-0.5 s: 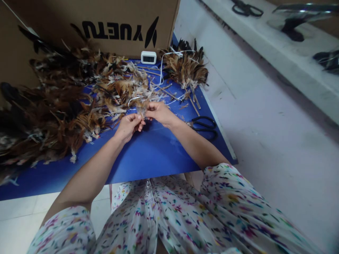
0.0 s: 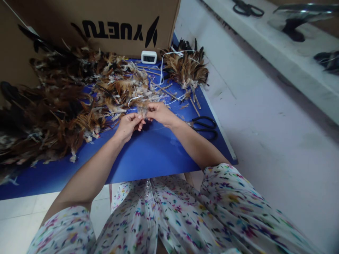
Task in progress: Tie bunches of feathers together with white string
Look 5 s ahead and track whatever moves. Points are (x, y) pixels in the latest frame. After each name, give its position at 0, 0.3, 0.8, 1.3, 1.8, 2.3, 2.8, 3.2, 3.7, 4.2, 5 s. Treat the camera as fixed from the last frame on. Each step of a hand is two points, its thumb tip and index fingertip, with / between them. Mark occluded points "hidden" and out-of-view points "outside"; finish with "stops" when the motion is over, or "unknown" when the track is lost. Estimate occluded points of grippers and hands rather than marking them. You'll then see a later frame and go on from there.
right hand: (142, 116)/(145, 115) (142, 116)/(145, 116) (137, 115)/(144, 117) (140, 115)/(143, 116) (136, 114)/(142, 113) (138, 113)/(141, 113) (138, 114)/(141, 112) (141, 115)/(142, 114) (141, 114)/(142, 111) (142, 115)/(142, 113) (146, 105)/(148, 103)

